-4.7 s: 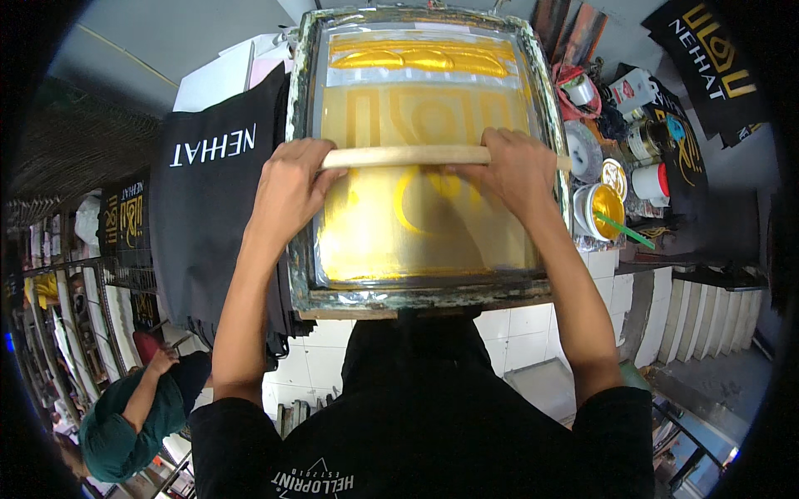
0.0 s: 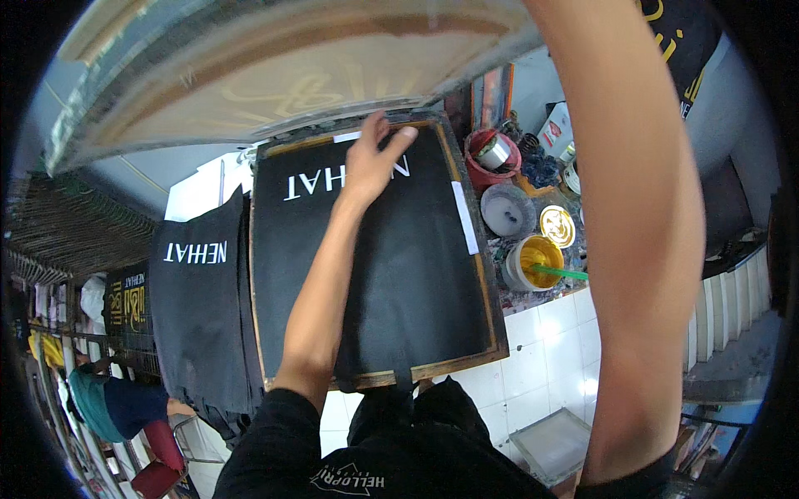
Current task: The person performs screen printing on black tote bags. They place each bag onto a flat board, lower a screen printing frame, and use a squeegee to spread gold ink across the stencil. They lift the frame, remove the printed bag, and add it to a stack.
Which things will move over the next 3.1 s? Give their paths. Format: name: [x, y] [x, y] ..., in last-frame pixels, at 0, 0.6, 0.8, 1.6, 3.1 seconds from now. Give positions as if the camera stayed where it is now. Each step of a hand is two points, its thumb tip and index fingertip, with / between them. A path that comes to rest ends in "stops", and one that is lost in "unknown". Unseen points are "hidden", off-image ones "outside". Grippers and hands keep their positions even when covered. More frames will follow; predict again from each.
wooden squeegee: hidden [362, 343] [359, 322] [333, 172] [343, 357]
screen printing frame: [293, 69] [339, 263] [339, 255] [340, 248] [316, 271]
left hand: [415, 133]/[379, 112] [333, 384]/[344, 382] [336, 389]/[346, 383] [287, 204]/[274, 175] [278, 389]/[186, 361]
right hand: outside [398, 349]/[411, 331] [401, 322]/[409, 307] [357, 183]/[385, 159] [412, 346]/[400, 333]

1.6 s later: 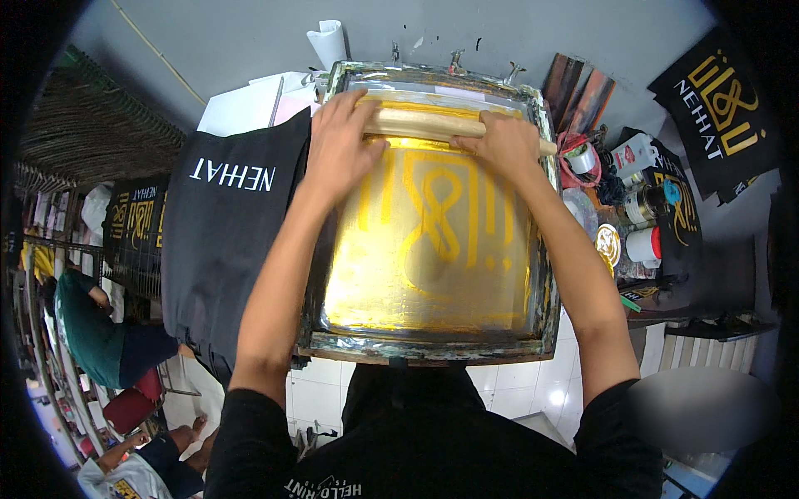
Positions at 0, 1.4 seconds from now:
wooden squeegee: [439, 126] [428, 339]
screen printing frame: [433, 212] [450, 244]
left hand: [382, 145]/[376, 108] [330, 361]/[221, 321]
right hand: [455, 145]/[488, 129] [504, 340]/[504, 326]

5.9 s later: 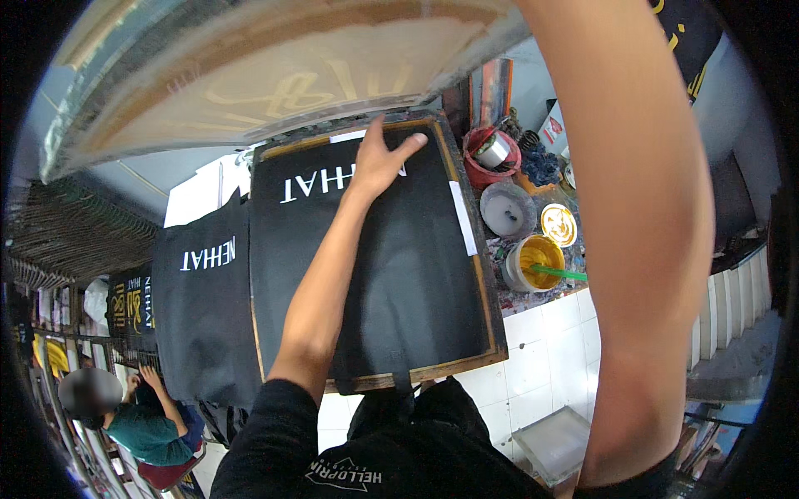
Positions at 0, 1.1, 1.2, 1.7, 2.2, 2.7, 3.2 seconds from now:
wooden squeegee: hidden [336, 209] [336, 175] [341, 169] [335, 235] [354, 354] [335, 360]
left hand: [423, 143]/[380, 117] [333, 392]/[343, 386] [331, 393]/[344, 382] [277, 238]/[269, 217] [286, 253]/[279, 240] [297, 373]/[291, 353] [274, 391]/[179, 361]

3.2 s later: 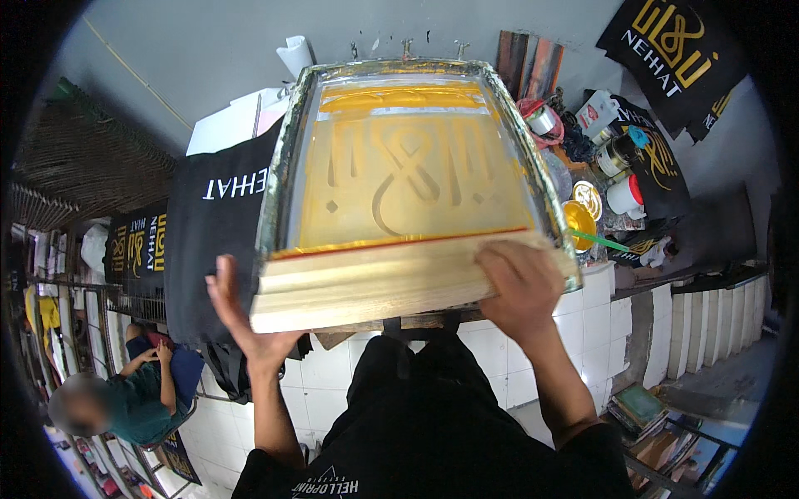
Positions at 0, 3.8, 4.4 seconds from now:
wooden squeegee: [409, 281] hidden [423, 270]
screen printing frame: [409, 177] outside [410, 188]
black NEHHAT tote bag: [215, 243] [427, 195] hidden
left hand: [321, 321]/[212, 277] [496, 90]/[455, 65] [378, 322]/[390, 321]

